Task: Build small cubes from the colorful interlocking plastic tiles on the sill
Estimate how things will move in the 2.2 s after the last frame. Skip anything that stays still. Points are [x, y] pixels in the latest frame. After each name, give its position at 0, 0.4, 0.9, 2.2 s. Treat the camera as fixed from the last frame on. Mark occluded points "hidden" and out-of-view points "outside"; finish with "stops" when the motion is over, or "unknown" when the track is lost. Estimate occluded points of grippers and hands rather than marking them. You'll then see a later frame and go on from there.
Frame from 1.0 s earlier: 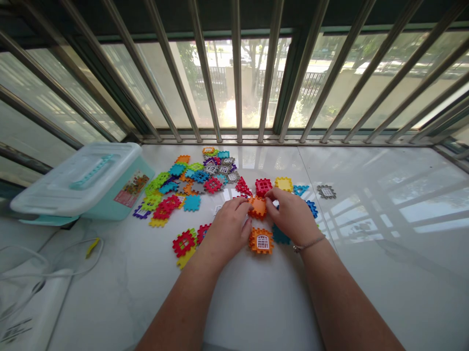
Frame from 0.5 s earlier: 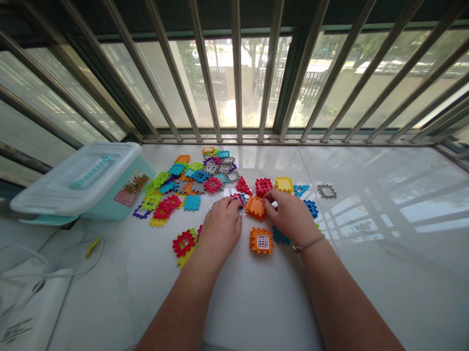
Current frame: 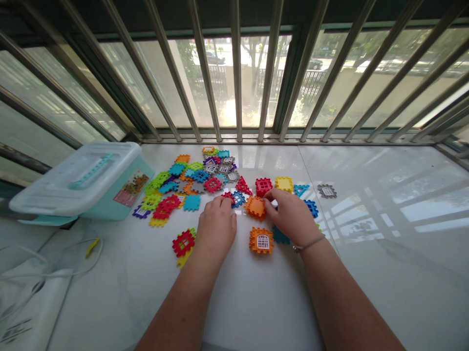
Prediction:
red plastic tile: [228, 199] [232, 206] [232, 206] [234, 211]

